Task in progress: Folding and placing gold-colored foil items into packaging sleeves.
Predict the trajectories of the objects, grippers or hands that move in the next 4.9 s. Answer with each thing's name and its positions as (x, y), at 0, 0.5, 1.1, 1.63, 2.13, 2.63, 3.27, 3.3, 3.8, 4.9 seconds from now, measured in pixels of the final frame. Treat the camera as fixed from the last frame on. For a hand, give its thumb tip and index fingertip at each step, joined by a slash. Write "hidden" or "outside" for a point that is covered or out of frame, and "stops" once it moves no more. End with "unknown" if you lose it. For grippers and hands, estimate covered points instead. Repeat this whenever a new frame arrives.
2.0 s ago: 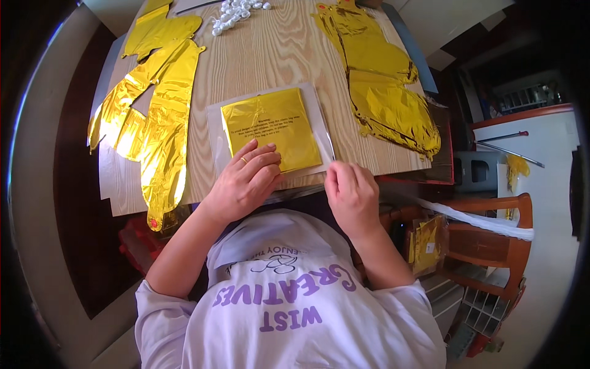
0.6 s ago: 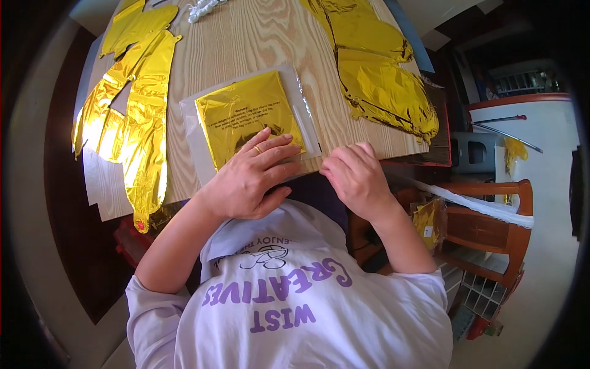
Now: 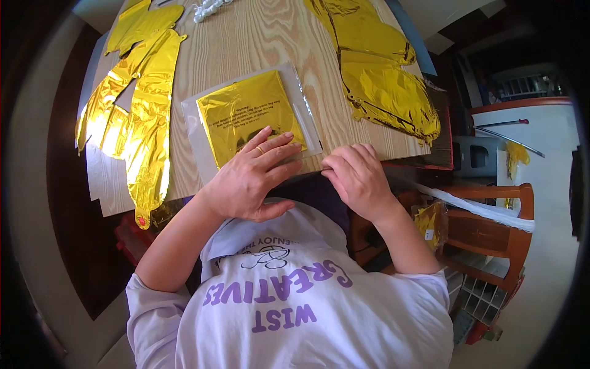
clear sleeve packed with gold foil: (251, 125) (254, 128) (249, 130) (247, 131) (248, 131) (254, 142) (246, 133) (247, 131) (291, 166) (434, 120)
thin adhesive backing strip: (320, 172) (294, 209) hidden hidden hidden hidden hidden hidden hidden hidden
left hand: (287, 202)/(298, 164) (287, 205)/(300, 169) (169, 218)/(169, 216) (155, 214)/(151, 216) (183, 226)/(179, 223) (217, 201)/(214, 189) (255, 203)/(277, 167) (252, 198)/(272, 163) (266, 224)/(290, 209) (225, 216)/(235, 202)
right hand: (329, 171)/(331, 164) (310, 223)/(316, 219) (320, 174)/(327, 170) (319, 176)/(328, 174) (315, 191)/(310, 170) (312, 181)/(312, 170) (307, 158)/(319, 140) (308, 157)/(320, 140) (320, 109)/(320, 104) (446, 129)/(445, 126)

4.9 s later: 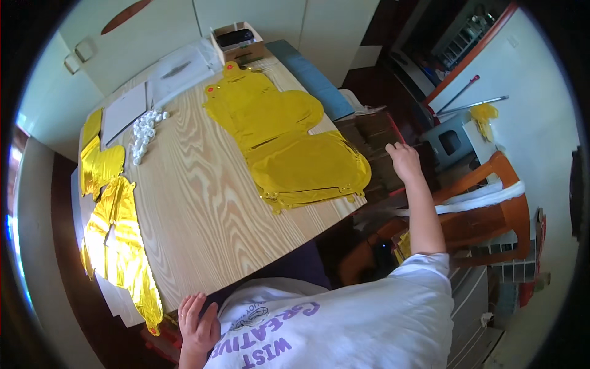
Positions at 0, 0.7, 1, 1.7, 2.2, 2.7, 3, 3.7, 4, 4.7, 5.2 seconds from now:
gold foil letter A balloon: (120, 240) (125, 238) (125, 241) (119, 238) (129, 230) (126, 223) (83, 218) (58, 230) (191, 217) (211, 208) (172, 242)
left hand: (212, 315)/(214, 305) (169, 307)/(158, 294) (165, 315)/(161, 308) (148, 289)/(149, 284) (90, 251)/(73, 244) (116, 219)/(111, 217) (57, 226)/(58, 229) unknown
right hand: (392, 154)/(390, 152) (379, 153)/(376, 149) (378, 153)/(375, 146) (168, 300)/(149, 291) (167, 284)/(162, 272) (152, 236)/(137, 202) (153, 238)/(141, 202) (120, 226)/(114, 192) (231, 181)/(234, 181) (249, 138)/(259, 126) (248, 105)/(254, 102)

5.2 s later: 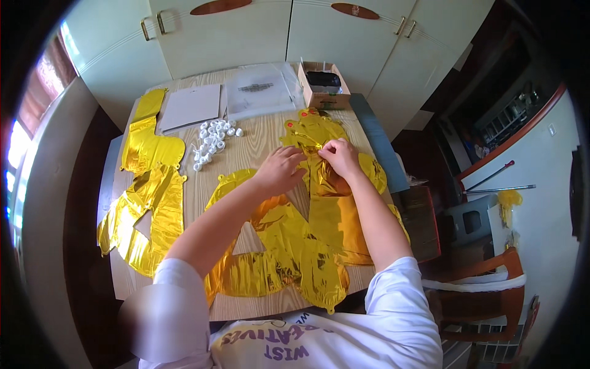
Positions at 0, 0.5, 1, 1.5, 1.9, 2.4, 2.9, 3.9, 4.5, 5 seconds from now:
gold foil balloon with red valve: (336, 194) (342, 194) (355, 162) (270, 236) (257, 232) (242, 169) stops
left hand: (302, 173)/(303, 159) (314, 175)/(312, 158) (351, 203)/(348, 188) (237, 292)/(236, 302) (154, 194)/(153, 190) (162, 197)/(152, 178) (151, 177)/(150, 176) (147, 178)/(148, 175) (146, 164)/(142, 164) (145, 159)/(144, 144)
right hand: (320, 151)/(325, 151) (325, 152)/(332, 152) (364, 115)/(365, 119) (239, 174)/(247, 174) (238, 189)/(242, 181) (184, 166)/(184, 160) (179, 163)/(182, 159) (168, 152)/(172, 153) (156, 170)/(158, 170) (163, 177)/(166, 173)

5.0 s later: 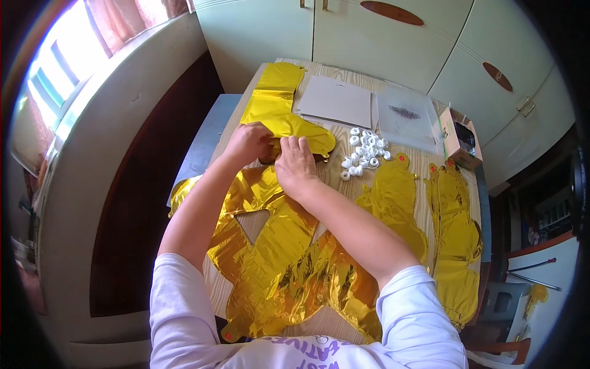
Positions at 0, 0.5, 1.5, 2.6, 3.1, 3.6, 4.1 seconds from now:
gold foil letter L balloon: (277, 113) (279, 104) (170, 102) (501, 228) (413, 298) (410, 300) (401, 299)
left hand: (267, 135)/(272, 118) (254, 97)/(251, 97) (154, 83)/(157, 75) (365, 345)/(376, 325) (343, 312)/(354, 295) (344, 299)/(355, 275) (344, 295)/(355, 272)
right hand: (285, 164)/(288, 160) (284, 156)/(286, 155) (287, 148)/(304, 109) (529, 258)/(532, 241) (403, 337)/(403, 329) (390, 344)/(389, 333) (387, 338)/(388, 327)

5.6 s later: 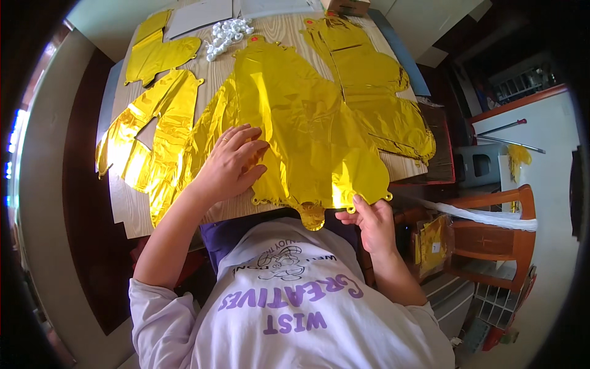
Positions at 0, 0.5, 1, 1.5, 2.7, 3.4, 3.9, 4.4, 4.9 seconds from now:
gold foil letter L balloon: (300, 134) (298, 127) (294, 122) (293, 121) (289, 120) (289, 115) (293, 112) (294, 121) (291, 119)
left hand: (261, 167)/(265, 144) (272, 166)/(278, 139) (281, 168)/(288, 141) (270, 171)/(286, 139) (277, 172)/(289, 141) (306, 150)/(322, 129) (304, 153)/(321, 133) (273, 135)/(278, 116) unknown
right hand: (356, 195)/(347, 193) (360, 178)/(352, 180) (337, 182)/(341, 179) (309, 199)/(308, 181) (326, 167)/(318, 145) (321, 175)/(316, 143) (326, 195)/(319, 159) (330, 97)/(336, 84) (320, 75)/(331, 75)

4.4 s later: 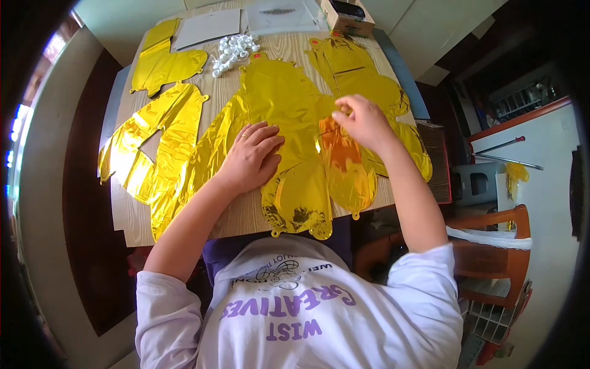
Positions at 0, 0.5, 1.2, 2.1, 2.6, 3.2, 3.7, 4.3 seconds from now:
gold foil letter A balloon: (226, 134) (226, 134) (226, 134) (233, 124) (233, 150) (232, 148) (230, 134) (280, 136)
gold foil balloon with red valve: hidden hidden hidden (268, 138) (267, 149) (267, 152) (274, 124) (274, 124)
right hand: (332, 121)/(338, 107) (323, 98)/(334, 98) (317, 107)/(314, 96) (310, 127)/(304, 104) (311, 127)/(306, 105) (310, 127)/(304, 105) (316, 121)/(315, 95) (360, 195)/(372, 200)

